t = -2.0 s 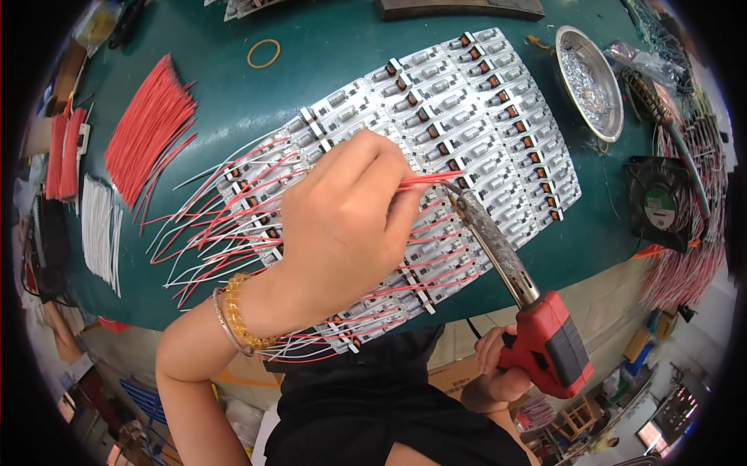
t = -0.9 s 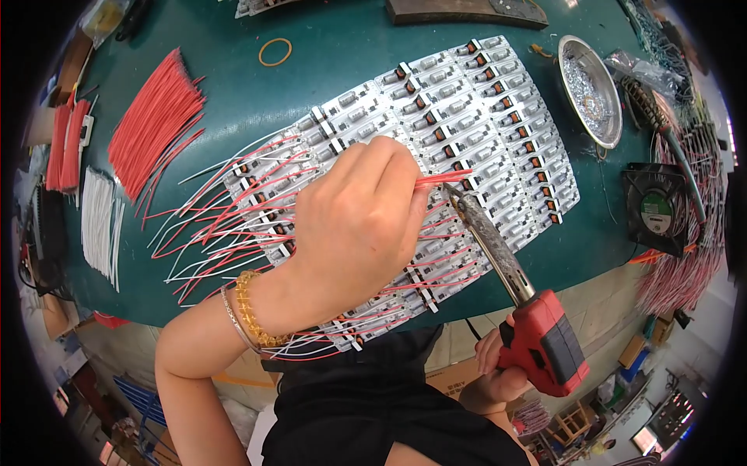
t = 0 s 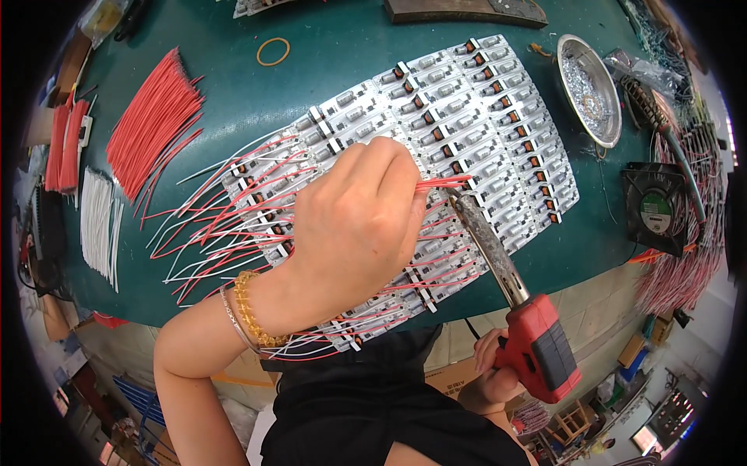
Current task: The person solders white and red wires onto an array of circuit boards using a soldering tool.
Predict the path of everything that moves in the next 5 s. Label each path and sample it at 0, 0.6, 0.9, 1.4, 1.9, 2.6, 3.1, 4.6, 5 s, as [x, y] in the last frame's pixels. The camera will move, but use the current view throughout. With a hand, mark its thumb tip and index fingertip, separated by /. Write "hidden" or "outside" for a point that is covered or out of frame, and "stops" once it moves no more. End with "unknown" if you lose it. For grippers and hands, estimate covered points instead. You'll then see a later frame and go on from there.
red soldering gun: [528, 318] [537, 311] [530, 303] [537, 313] [547, 300] [533, 298] [524, 302] [531, 277] [541, 275]
small bunch of red wires: [428, 183] [415, 157] [419, 166] [421, 166] [377, 100] [377, 171] [380, 171] [394, 154] [393, 153]
left hand: [410, 187]/[403, 188] [406, 173]/[396, 168] [410, 174]/[398, 169] [411, 176]/[396, 170] [363, 117]/[357, 126] [387, 170]/[373, 168] [385, 169]/[372, 169] [384, 154]/[374, 161] [382, 154]/[373, 161]
right hand: [495, 375]/[483, 345] [516, 382]/[512, 300] [500, 367]/[501, 312] [499, 380]/[501, 320] [526, 374]/[517, 293] [494, 365]/[497, 310] [476, 336]/[480, 331] [493, 346]/[512, 292] [519, 361]/[518, 280]

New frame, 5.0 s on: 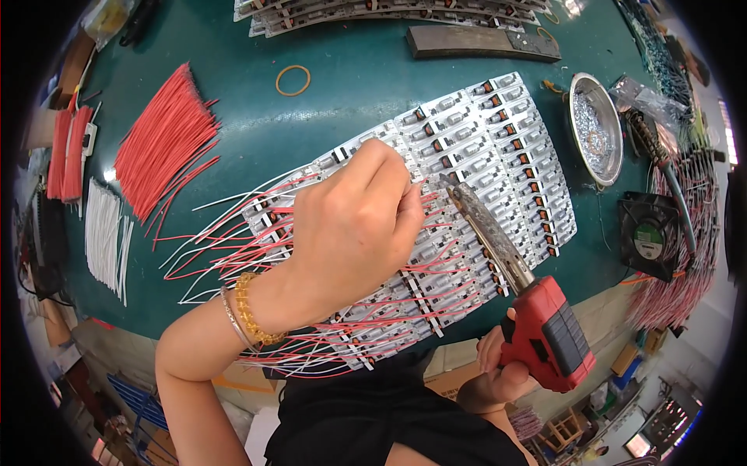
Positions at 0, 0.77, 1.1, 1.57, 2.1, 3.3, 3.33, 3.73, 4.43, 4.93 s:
red soldering gun: [537, 301] [545, 307] [553, 304] [535, 281] [539, 292] [537, 262] [537, 261] [526, 267] [546, 276] [541, 250]
small bunch of red wires: [409, 190] [395, 183] [377, 171] [377, 183] [378, 183] [401, 157] [401, 158] [402, 158] [370, 151] [367, 133]
left hand: [398, 189]/[390, 198] [407, 179]/[396, 179] [394, 171]/[382, 166] [381, 176]/[372, 176] [380, 179]/[371, 178] [392, 158]/[382, 160] [392, 158]/[383, 160] [392, 157]/[383, 161] [351, 145]/[355, 138] [383, 128]/[370, 127]
right hand: [515, 378]/[516, 303] [524, 387]/[519, 301] [531, 388]/[525, 299] [518, 370]/[512, 298] [497, 366]/[518, 304] [521, 355]/[517, 278] [521, 354]/[516, 279] [493, 339]/[506, 296] [515, 356]/[530, 288] [505, 346]/[538, 277]

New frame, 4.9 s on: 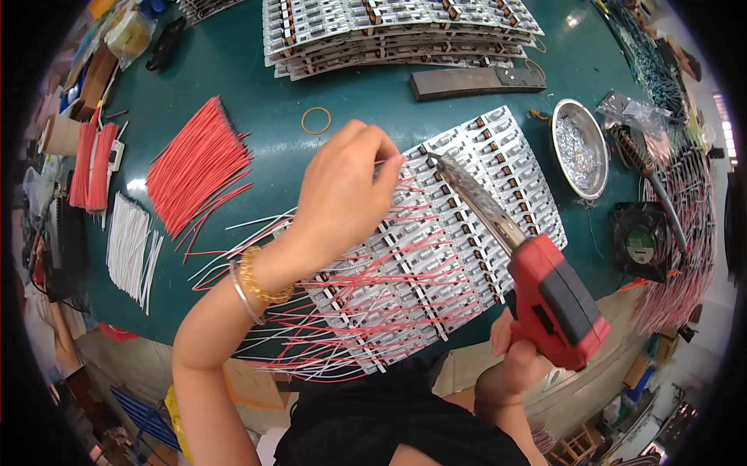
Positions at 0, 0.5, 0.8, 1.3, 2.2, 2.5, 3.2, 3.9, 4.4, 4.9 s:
red soldering gun: [535, 261] [524, 250] [545, 263] [565, 278] [557, 297] [558, 294] [553, 294] [582, 297] [535, 235] [537, 238]
small bunch of red wires: [381, 164] [405, 168] hidden hidden hidden hidden hidden hidden hidden hidden
small bunch of white wires: hidden hidden hidden hidden [158, 233] [159, 246] [125, 265] [245, 205] [379, 146] [386, 147]
left hand: [394, 160]/[382, 159] [400, 167]/[390, 165] [403, 167]/[394, 167] [382, 166]/[374, 164] [151, 255]/[148, 235] [158, 262]/[152, 241] [115, 247]/[122, 238] [254, 194]/[257, 199] [394, 154]/[373, 153] [394, 156]/[373, 155]
right hand: [505, 348]/[535, 286] [502, 329]/[516, 285] [534, 333]/[531, 291] [539, 363]/[533, 282] [541, 366]/[529, 300] [541, 364]/[531, 295] [536, 361]/[526, 295] [547, 378]/[546, 292] [536, 321]/[517, 266] [515, 318]/[522, 274]

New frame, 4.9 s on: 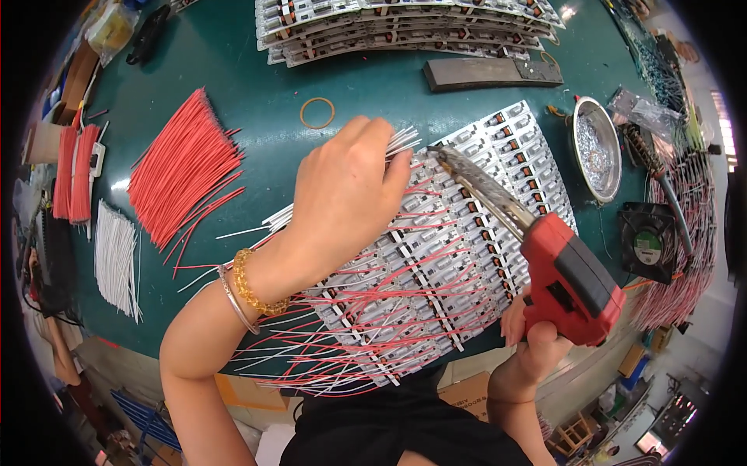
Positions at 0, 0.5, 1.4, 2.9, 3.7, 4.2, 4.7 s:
red soldering gun: [547, 242] [552, 255] [541, 265] [540, 284] [530, 281] [548, 288] [557, 300]
small bunch of white wires: [391, 147] [388, 145] [398, 176] [399, 186] [402, 190] [398, 189] [406, 192]
left hand: [401, 157]/[377, 156] [396, 155]/[376, 154] [403, 177]/[391, 174] [408, 188]/[398, 181] [408, 192]/[401, 180] [412, 188]/[404, 179] [418, 200]/[406, 187]
right hand: [528, 326]/[529, 276] [540, 347]/[531, 272] [538, 350]/[523, 287] [536, 366]/[523, 296] [508, 360]/[524, 302] [535, 365]/[526, 297] [545, 381]/[529, 305]

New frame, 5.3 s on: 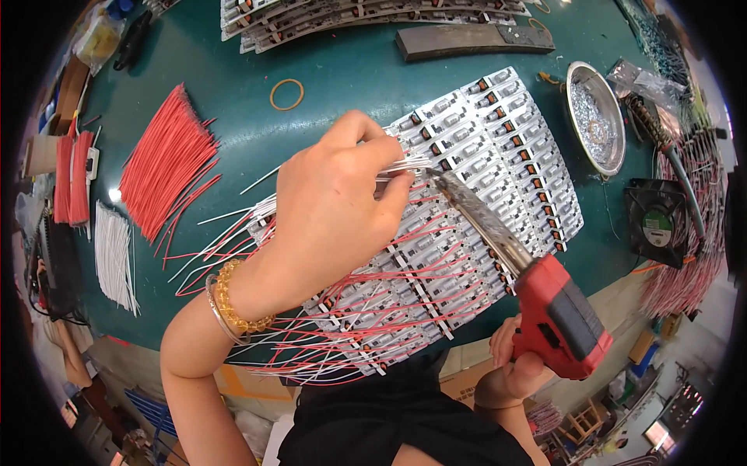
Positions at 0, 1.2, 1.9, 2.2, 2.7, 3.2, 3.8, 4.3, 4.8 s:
red soldering gun: [540, 281] [536, 292] [559, 304] [570, 317] [546, 314] [544, 316] [544, 314] [558, 328] [529, 323]
small bunch of white wires: [391, 169] [415, 189] [408, 183] [404, 192] [417, 199] [425, 202] [424, 203] [426, 221] [422, 233]
left hand: [399, 179]/[388, 166] [411, 196]/[403, 190] [403, 186]/[396, 181] [409, 199]/[406, 185] [417, 209]/[407, 196] [420, 209]/[410, 201] [415, 212]/[411, 201] [421, 224]/[417, 219] [428, 221]/[414, 219]
right hand: [520, 368]/[523, 305] [509, 374]/[518, 312] [544, 383]/[529, 304] [550, 390]/[534, 314] [531, 392]/[517, 314] [501, 364]/[512, 326] [515, 369]/[513, 321] [534, 397]/[521, 327] [498, 378]/[494, 343]

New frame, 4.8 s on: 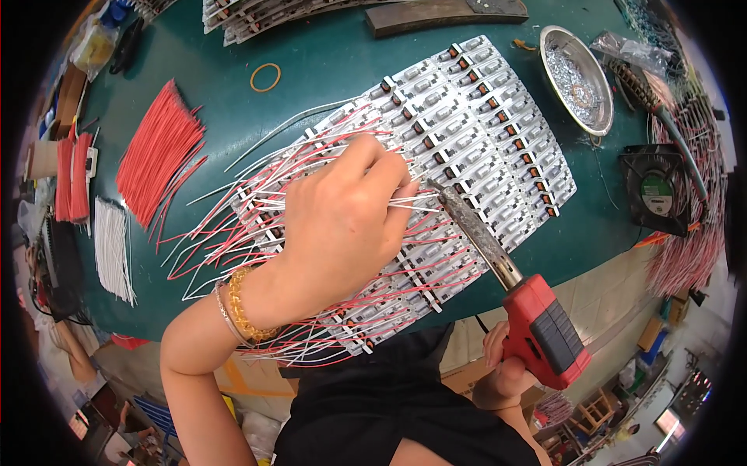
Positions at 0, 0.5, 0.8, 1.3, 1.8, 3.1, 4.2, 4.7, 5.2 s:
red soldering gun: [528, 301] [544, 302] [556, 311] [529, 310] [545, 311] [552, 316] [540, 328] [541, 332] [551, 337]
small bunch of white wires: [400, 202] [399, 201] [390, 222] [412, 204] [415, 200] [395, 198] [413, 203] [414, 204] [434, 229]
left hand: [406, 189]/[391, 187] [400, 192]/[395, 186] [407, 199]/[417, 191] [411, 206]/[404, 203] [414, 208]/[405, 200] [378, 209]/[371, 206] [407, 217]/[401, 203] [409, 216]/[401, 204] [421, 233]/[418, 225]
right hand: [497, 360]/[492, 324] [525, 380]/[516, 298] [536, 387]/[522, 304] [497, 352]/[492, 339] [527, 383]/[518, 305] [536, 385]/[515, 308] [504, 380]/[499, 361] [506, 385]/[506, 344] [532, 403]/[521, 322]

